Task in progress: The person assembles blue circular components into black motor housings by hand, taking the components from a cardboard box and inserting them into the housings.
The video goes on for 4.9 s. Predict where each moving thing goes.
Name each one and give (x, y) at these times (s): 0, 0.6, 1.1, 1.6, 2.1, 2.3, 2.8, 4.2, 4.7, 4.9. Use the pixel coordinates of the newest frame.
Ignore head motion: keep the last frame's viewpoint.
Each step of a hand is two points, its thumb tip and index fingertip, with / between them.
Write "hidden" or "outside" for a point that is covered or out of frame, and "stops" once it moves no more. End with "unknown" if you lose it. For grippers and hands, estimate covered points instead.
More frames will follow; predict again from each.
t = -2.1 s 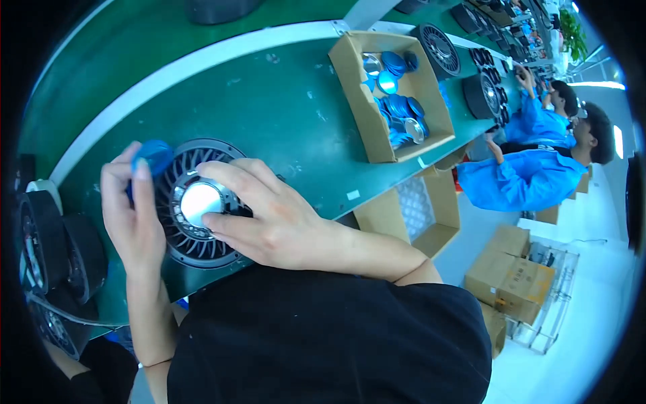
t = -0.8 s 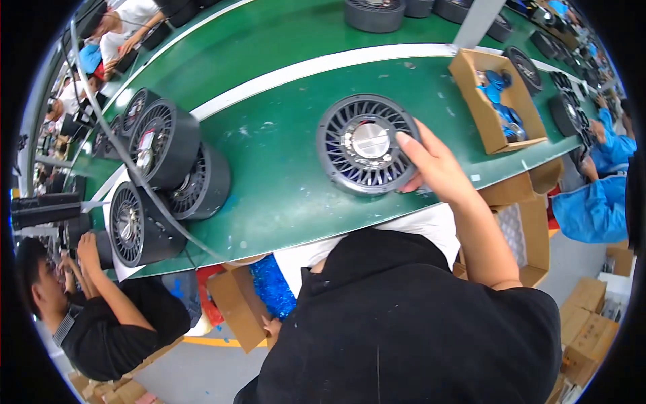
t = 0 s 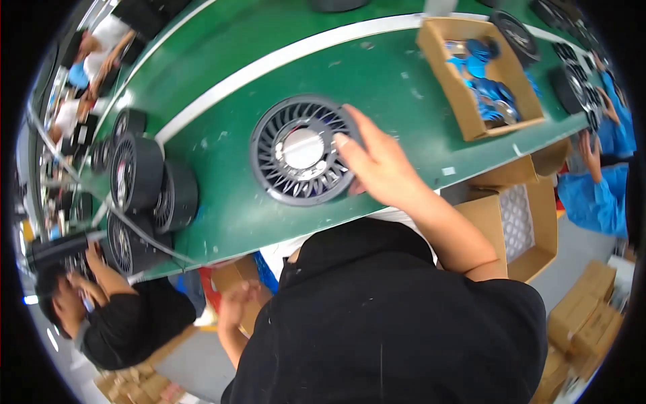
black round motor housing: (306, 150) (293, 100) outside stops
black round motor housing: hidden (122, 140) (122, 140) (129, 129) (230, 141) (247, 149) (247, 165) (236, 176) stops
round metal cap: (303, 148) (258, 90) (200, 13) stops
left hand: (246, 287)/(254, 284) (230, 138)/(235, 116) (217, 140)/(187, 131) (193, 166)/(166, 162) (242, 133)/(244, 119) (248, 128)/(257, 113) (263, 149)/(269, 121) (271, 163)/(268, 117) unknown
right hand: (336, 141)/(345, 114) (309, 89)/(311, 79) (206, 41)/(214, 39) (155, 98)/(161, 97) (345, 132)/(341, 112) (472, 63)/(467, 42) (471, 69)/(468, 51) (303, 186)/(278, 157) (313, 184)/(287, 161) (312, 182)/(287, 161)

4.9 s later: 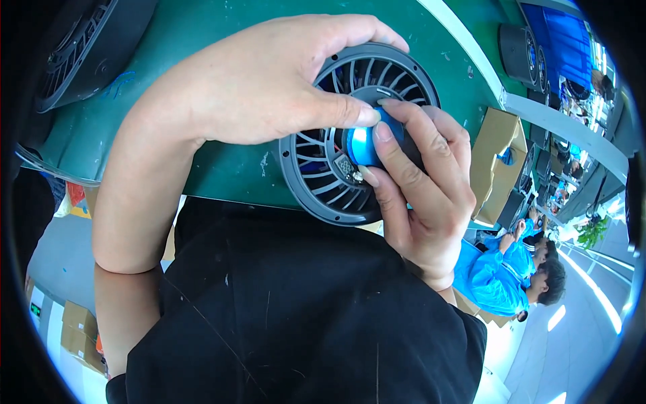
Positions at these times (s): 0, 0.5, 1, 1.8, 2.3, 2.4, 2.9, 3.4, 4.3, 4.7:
black round motor housing: (359, 134) (357, 134) (361, 130) (341, 137) (387, 151) (373, 141) (511, 19) (547, 36) hidden hidden
round metal cap: (373, 137) (370, 141) (374, 141) (360, 141) (370, 143) (320, 113) outside hidden hidden hidden
blue protective film: hidden hidden hidden (346, 18) (249, 70) (254, 47) outside outside hidden hidden
small cardboard box of blue caps: (498, 167) (498, 167) (498, 167) (498, 167) (498, 167) (498, 167) (466, 144) (473, 152) (481, 272) (409, 225)
left hand: (367, 115)/(397, 55) (390, 121)/(411, 107) (377, 148)/(417, 135) (342, 28)/(339, 19) (268, 75)/(267, 41) (264, 122)/(257, 86) outside outside (379, 277)/(379, 262) (396, 263)/(387, 252)
right hand: (369, 172)/(377, 131) (388, 182)/(383, 152) (398, 169)/(389, 159) (358, 172)/(368, 140) (364, 188)/(402, 149) (406, 187)/(451, 166) (473, 204)/(487, 211) (471, 207)/(479, 213) (287, 223)/(287, 233) (270, 207)/(271, 217)

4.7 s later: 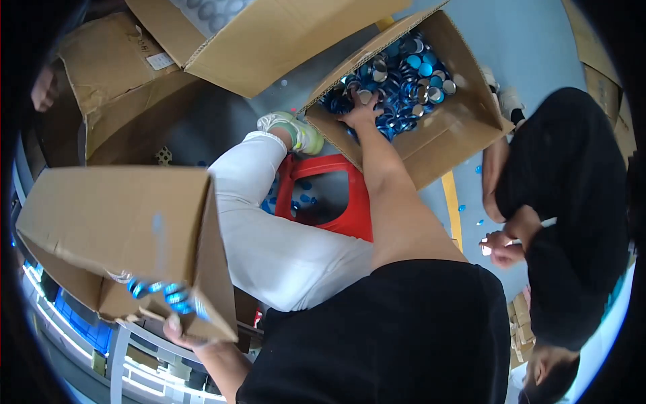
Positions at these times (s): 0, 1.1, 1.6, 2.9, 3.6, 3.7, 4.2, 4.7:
small cardboard box of blue caps: (131, 252) (174, 195) (241, 129) (189, 150) (210, 127) (216, 122) (293, 112) (251, 105)
handful of blue metal caps: hidden (346, 102) (389, 112) hidden hidden hidden hidden hidden
handful of blue metal caps: hidden hidden hidden hidden (362, 122) (372, 121) (353, 158) hidden
left hand: (162, 315)/(166, 279) (192, 266)/(200, 233) (263, 213)/(251, 193) (199, 218)/(198, 190) (216, 207)/(211, 185) (223, 204)/(217, 180) (287, 191)/(284, 162) (239, 199)/(244, 183)
right hand: (336, 122)/(351, 95) (337, 127)/(336, 111) (381, 126)/(385, 101) (346, 140)/(355, 120) (361, 133)/(362, 115) (371, 133)/(369, 113) (346, 190)/(338, 113) (391, 61)/(390, 50)

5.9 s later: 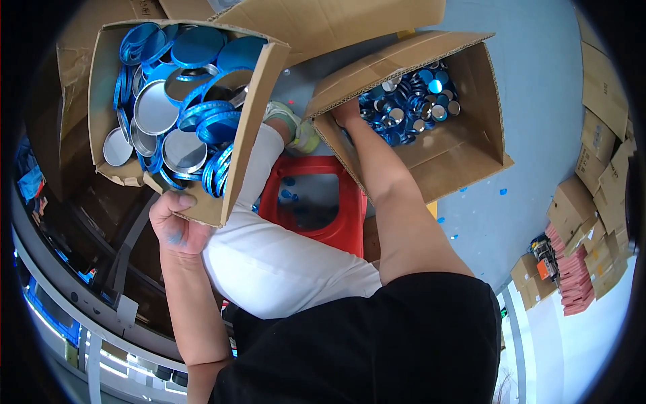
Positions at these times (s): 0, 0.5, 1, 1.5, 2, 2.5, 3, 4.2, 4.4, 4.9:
black round motor housing: hidden hidden hidden hidden hidden hidden (182, 397) (184, 376) (192, 398) (220, 390)
round metal cap: hidden hidden hidden hidden hidden hidden hidden (73, 306) (74, 305) (189, 381)
small cardboard box of blue caps: (187, 116) (192, 116) (194, 116) (201, 110) (200, 104) (191, 117) (104, 361) (102, 316) stops
handful of blue metal caps: hidden hidden hidden hidden hidden (432, 139) (84, 381) hidden hidden hidden
left hand: (182, 201)/(194, 158) (184, 199)/(196, 161) (184, 199)/(199, 159) (188, 202)/(203, 163) (201, 196)/(209, 166) (215, 202)/(211, 187) (169, 359)/(167, 358) (181, 353)/(185, 349) (188, 366)/(192, 362) (232, 374)/(236, 362)
right hand: (321, 103)/(326, 86) (326, 104)/(332, 88) (329, 102)/(332, 87) (329, 108)/(331, 95) (335, 112)/(332, 102) (423, 141)/(429, 109) (102, 375)/(81, 376) (78, 305)/(72, 306) (78, 302)/(72, 306) (194, 380)/(185, 383)

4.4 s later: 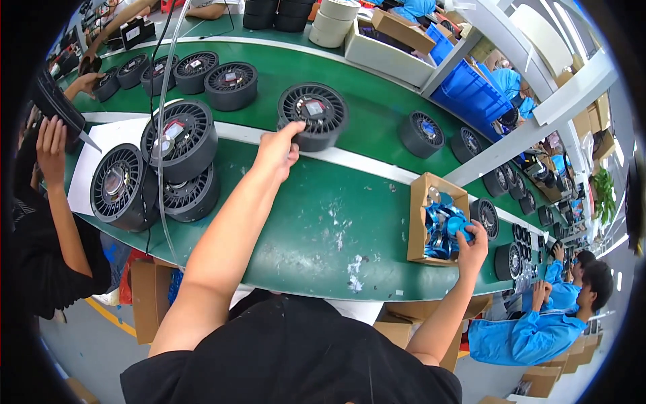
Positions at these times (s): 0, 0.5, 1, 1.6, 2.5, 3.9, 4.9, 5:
black round motor housing: (312, 115) (289, 231) (287, 231) (281, 226) (284, 228) (285, 251) (287, 236) (287, 235)
round metal cap: (465, 233) (346, 216) (299, 239) (291, 236) (292, 237) (292, 239) (294, 229) (294, 227)
left hand: (300, 126)/(294, 137) (264, 232)/(258, 233) (265, 240)/(256, 237) (280, 238)/(284, 215) (282, 241)/(281, 214) (283, 262)/(286, 227) (286, 249)/(286, 217) (286, 248)/(285, 215)
right hand: (460, 233)/(468, 231) (342, 233)/(354, 212) (297, 257)/(301, 237) (304, 256)/(297, 239) (305, 258)/(301, 236) (303, 262)/(309, 230) (305, 244)/(309, 215) (304, 245)/(309, 215)

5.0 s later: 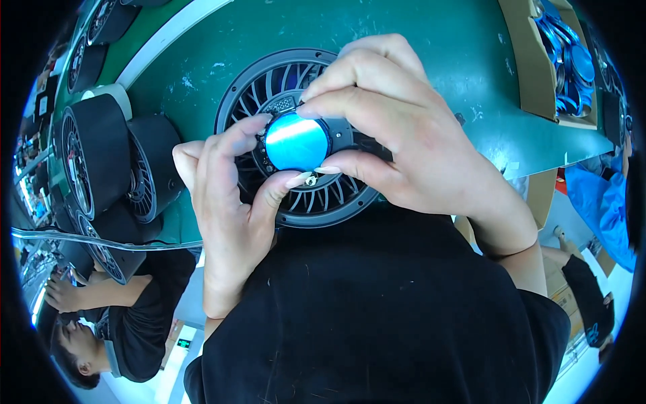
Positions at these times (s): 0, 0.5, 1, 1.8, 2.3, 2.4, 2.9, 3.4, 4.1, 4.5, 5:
black round motor housing: (303, 137) (300, 139) (303, 138) (304, 141) (297, 145) (298, 147) (308, 141) (300, 148) (306, 140) (323, 140) (330, 143)
round metal cap: (297, 142) (296, 143) (301, 139) (303, 141) (296, 146) (300, 150) (309, 140) (311, 138) (314, 144) (325, 141) (336, 155)
blue protective film: hidden hidden hidden hidden hidden hidden hidden hidden (298, 111) (313, 105) (223, 121)
left hand: (306, 177)/(269, 126) (306, 177)/(274, 124) (306, 171)/(261, 129) (311, 175)/(274, 130) (245, 130)/(231, 90) (240, 110)/(238, 70) (263, 81)/(282, 40) (291, 130)/(298, 89) (302, 130)/(306, 89) (302, 125)/(284, 90) (223, 125)/(225, 94)
right hand: (332, 167)/(309, 110) (331, 167)/(303, 115) (339, 159)/(316, 111) (341, 163)/(307, 114) (339, 171)/(271, 150) (335, 166)/(274, 153) (334, 158)/(295, 147) (371, 156)/(340, 142) (337, 112)/(305, 102) (340, 151)/(344, 97) (345, 194)/(363, 122)

